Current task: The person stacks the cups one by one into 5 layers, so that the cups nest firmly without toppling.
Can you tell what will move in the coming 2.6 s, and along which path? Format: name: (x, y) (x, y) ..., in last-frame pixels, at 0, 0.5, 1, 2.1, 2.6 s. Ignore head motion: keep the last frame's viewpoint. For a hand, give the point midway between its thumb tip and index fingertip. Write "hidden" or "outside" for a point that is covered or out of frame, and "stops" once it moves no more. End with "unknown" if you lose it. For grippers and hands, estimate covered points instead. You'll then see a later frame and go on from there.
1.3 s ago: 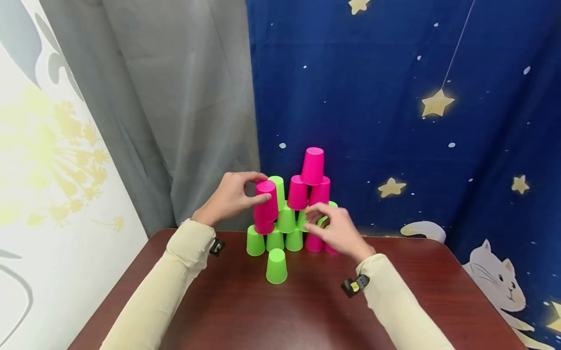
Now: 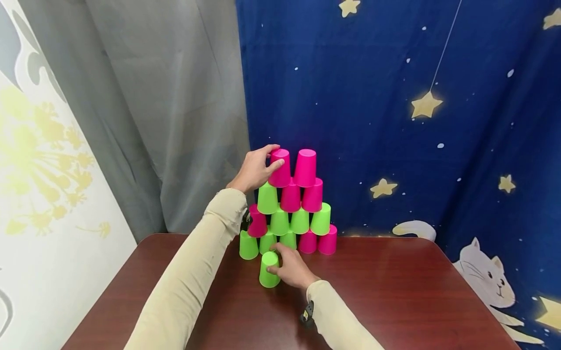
green plastic cup: (269, 269) (270, 269) (277, 258) (288, 206) (296, 177)
left hand: (275, 154) (257, 161) (239, 230) (246, 289) (247, 292)
right hand: (263, 261) (263, 260) (271, 249) (284, 196) (292, 168)

